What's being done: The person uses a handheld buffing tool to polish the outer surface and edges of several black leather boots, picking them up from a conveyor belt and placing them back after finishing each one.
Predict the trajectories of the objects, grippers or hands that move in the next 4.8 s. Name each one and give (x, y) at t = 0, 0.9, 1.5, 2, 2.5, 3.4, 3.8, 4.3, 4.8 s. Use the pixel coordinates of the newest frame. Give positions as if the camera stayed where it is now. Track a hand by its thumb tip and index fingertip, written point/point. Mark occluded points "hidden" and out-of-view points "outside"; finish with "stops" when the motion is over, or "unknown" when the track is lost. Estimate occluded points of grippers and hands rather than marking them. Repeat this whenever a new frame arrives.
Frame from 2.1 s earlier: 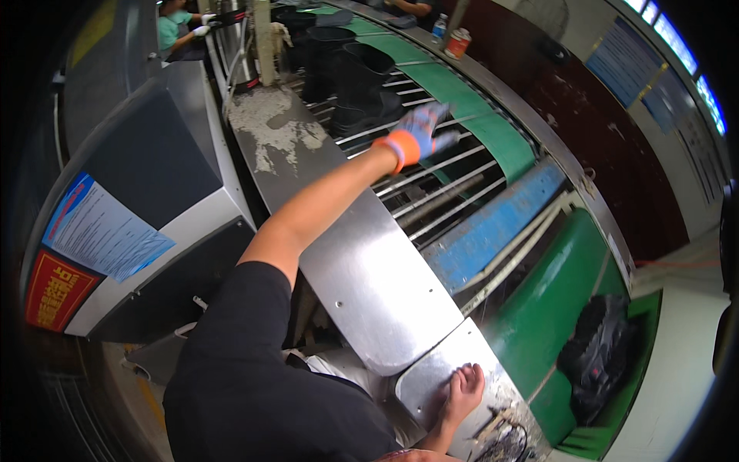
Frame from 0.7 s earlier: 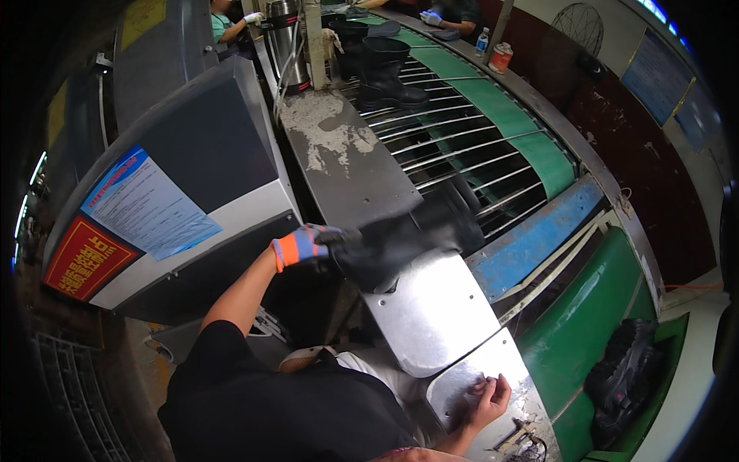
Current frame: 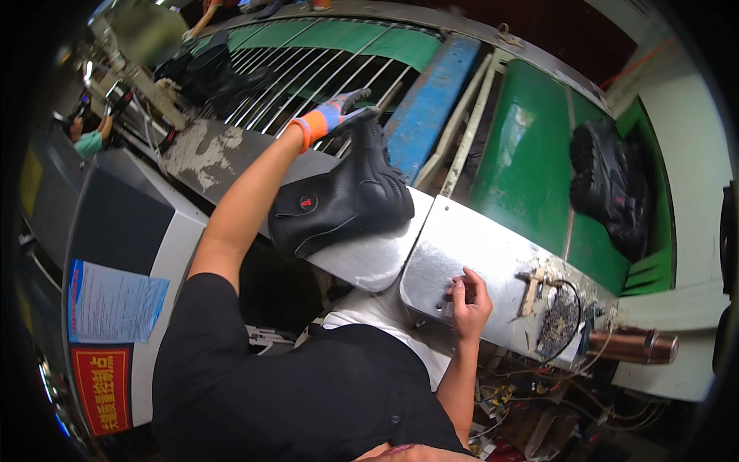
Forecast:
black leather boot: (344, 196) (318, 239) (347, 267) (474, 255) (435, 224) (366, 192) (385, 199) (416, 212) (467, 230)
brass handheld tool with hose: (530, 291) (540, 285) (525, 355) (494, 275) (470, 250) (446, 250) (433, 264) (432, 300) (448, 350)
left hand: (374, 114)/(368, 92) (305, 233)/(272, 186) (432, 219)/(446, 136) (460, 177)/(478, 118) (435, 117)/(450, 92) (293, 176)/(313, 178) (321, 272)/(336, 297) (360, 280)/(381, 308) (426, 284)/(442, 323)
right hand: (459, 284)/(464, 272) (530, 290)/(555, 280) (525, 341)/(543, 331) (479, 270)/(503, 242) (454, 243)/(471, 223) (435, 237)/(438, 225) (419, 253)/(424, 240) (415, 294)/(420, 277) (433, 346)/(444, 331)

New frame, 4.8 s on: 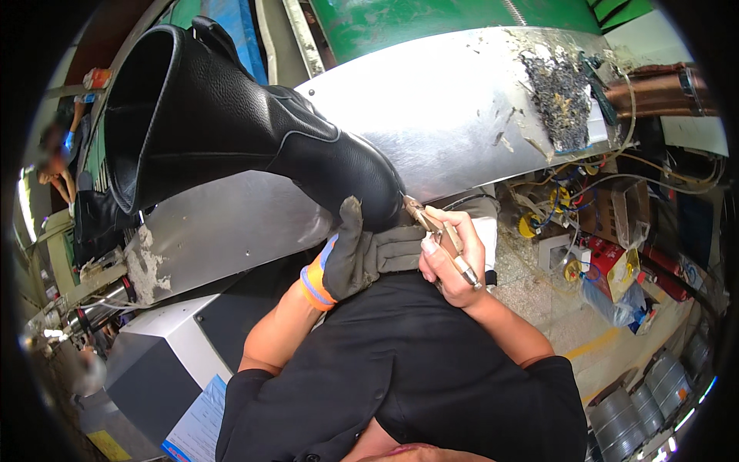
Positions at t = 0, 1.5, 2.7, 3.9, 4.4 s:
black leather boot: (254, 133) (263, 148) (255, 137) stops
brass handheld tool with hose: (442, 240) (429, 191) (467, 169) (447, 75) (485, 139)
left hand: (343, 197)/(417, 207) (234, 164)/(223, 148) (215, 155)/(208, 140) stops
right hand: (425, 244)/(427, 214) (414, 188)/(431, 157) (451, 168)/(454, 124) (430, 81)/(435, 44) (472, 139)/(462, 106)

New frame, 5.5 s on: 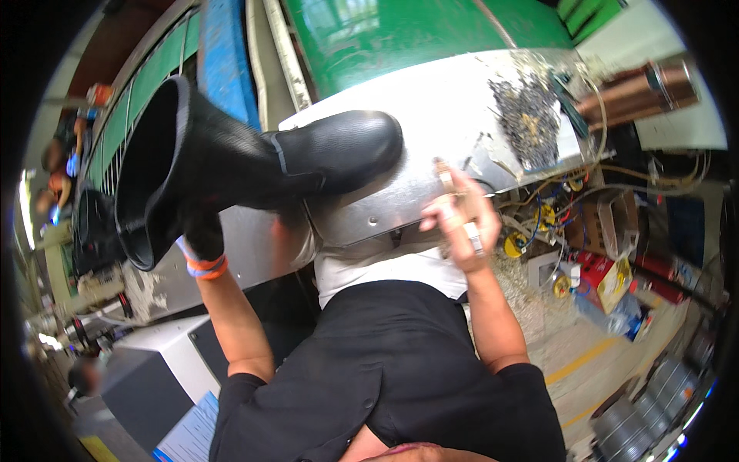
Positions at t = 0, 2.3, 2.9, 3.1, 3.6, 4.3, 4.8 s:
black leather boot: (248, 167) outside stops
black leather boot: (96, 231) (96, 231) (117, 207) (120, 202) (122, 240) (190, 288) (142, 303)
brass handheld tool with hose: (460, 208) (495, 163) (512, 168) (508, 169) (502, 163) stops
left hand: (196, 202)/(187, 186) (215, 148)/(195, 135) (114, 205)/(102, 226) (127, 203)/(114, 221) (143, 263)/(135, 249) (266, 207)/(263, 147) (194, 245)/(139, 203)
right hand: (445, 206)/(449, 172) (487, 157)/(495, 126) (504, 152)/(516, 123) (501, 153)/(513, 122) (496, 150)/(504, 120) (493, 154)/(502, 121) (491, 160)/(503, 129)

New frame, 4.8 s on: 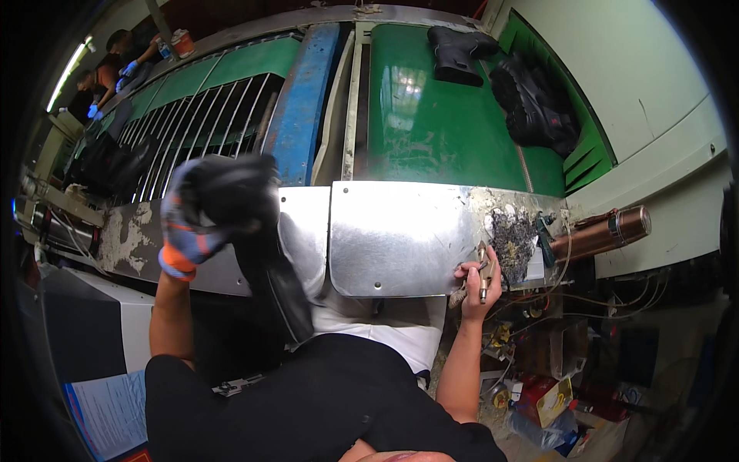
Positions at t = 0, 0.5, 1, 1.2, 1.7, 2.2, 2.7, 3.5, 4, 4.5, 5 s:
black leather boot: (254, 237) (295, 231) (301, 217) (297, 210) (296, 213) (296, 215) (301, 215) (302, 212) (301, 211) (305, 213) (299, 217)
brass handheld tool with hose: (482, 273) (457, 296) (363, 182) (369, 197) (366, 234) (381, 242) (355, 169) (361, 164) (355, 175) (360, 198) (381, 236)
left hand: (246, 231)/(222, 168) (295, 167)/(284, 106) (306, 129)/(309, 85) (296, 121)/(299, 83) (287, 113)/(298, 81) (262, 107)/(277, 86) (280, 108)/(290, 84) (287, 102)/(296, 79) (283, 96)/(298, 81) (287, 93)/(300, 79) (280, 95)/(293, 83)
right hand: (474, 268)/(489, 248) (449, 289)/(460, 266) (342, 188)/(345, 139) (349, 198)/(353, 160) (351, 236)/(353, 204) (366, 248)/(367, 218) (331, 173)/(355, 138) (336, 174)/(344, 143) (340, 195)/(350, 144) (351, 204)/(361, 159) (372, 237)/(369, 205)

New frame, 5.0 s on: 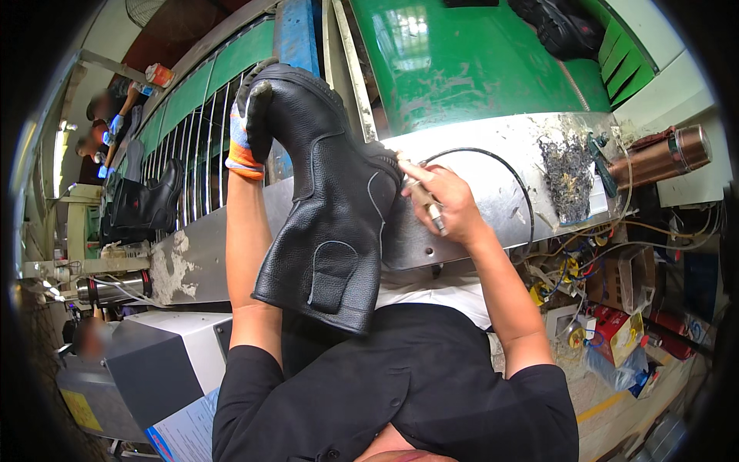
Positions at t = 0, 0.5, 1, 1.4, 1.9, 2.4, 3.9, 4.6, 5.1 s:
black leather boot: (326, 202) (325, 200) (317, 207) (310, 211) (278, 193) (301, 206) (329, 159) (312, 169) (298, 233)
brass handheld tool with hose: (423, 196) (402, 174) (410, 183) (432, 196) (404, 199) (404, 233) (467, 289) (488, 256) (479, 214)
left hand: (260, 83)/(274, 65) (261, 81)/(278, 64) (258, 85)/(274, 68) (239, 100)/(267, 90) (237, 229)/(258, 220) (325, 289)/(356, 289) (422, 233)/(464, 271) (277, 175)/(271, 156) (269, 256)/(248, 229)
right hand: (413, 199)/(400, 166) (385, 185)/(371, 147) (397, 191)/(382, 158) (424, 203)/(409, 176) (389, 195)/(381, 175) (390, 233)/(383, 205) (453, 287)/(460, 257) (479, 249)/(468, 229) (471, 208)/(455, 190)

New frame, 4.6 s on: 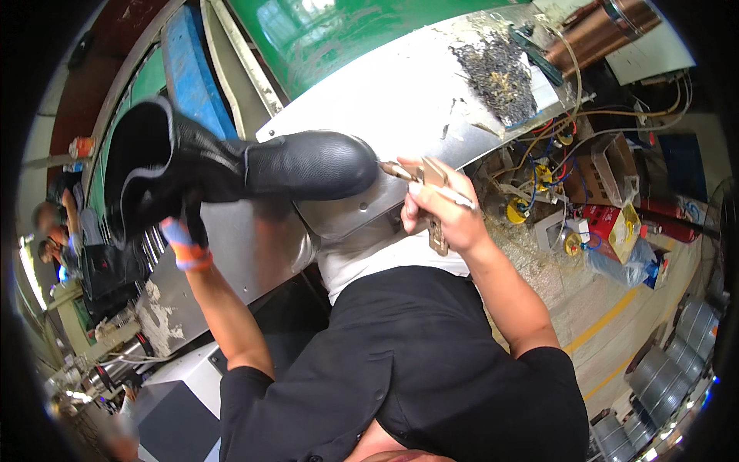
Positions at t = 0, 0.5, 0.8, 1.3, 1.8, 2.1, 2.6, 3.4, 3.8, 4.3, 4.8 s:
black leather boot: (237, 167) (242, 236) (240, 236) (236, 234) (193, 27) outside stops
black leather boot: (113, 263) (113, 263) (113, 263) (113, 263) (113, 263) (113, 263) (113, 263) (117, 244) (238, 273) (187, 281) (185, 274)
brass handheld tool with hose: (431, 191) (405, 147) (403, 192) (411, 216) (456, 110) (467, 110) (482, 119) (477, 112) (482, 117) (470, 110) (507, 115)
left hand: (194, 190)/(182, 174) (212, 273)/(185, 255) (212, 275)/(186, 256) (187, 286)/(173, 257) unknown
right hand: (416, 187)/(399, 168) (391, 144)/(371, 132) (388, 194)/(378, 161) (403, 224)/(390, 192) (443, 110)/(444, 86) (452, 108)/(453, 82) (463, 108)/(466, 82) (468, 103)/(472, 78) (467, 107)/(472, 80) (460, 109)/(461, 81) (498, 102)/(513, 81)

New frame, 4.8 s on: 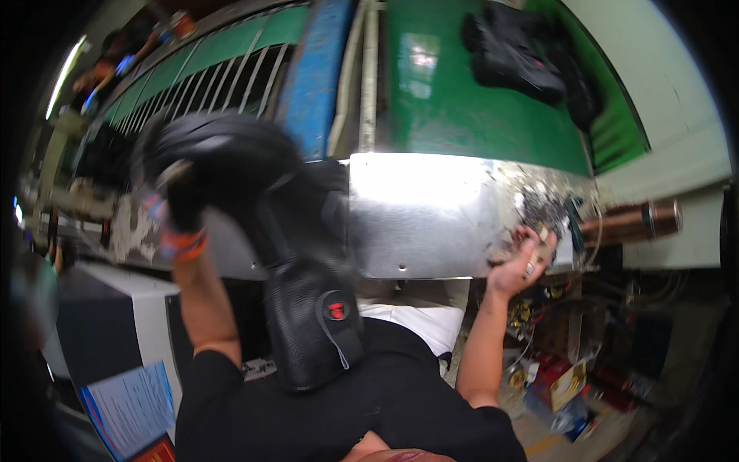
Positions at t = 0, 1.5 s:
black leather boot: (277, 231) (306, 176)
brass handheld tool with hose: (529, 252) (384, 223)
left hand: (178, 154)/(166, 123) (290, 66)/(308, 45)
right hand: (528, 240)/(545, 230) (368, 222)/(374, 193)

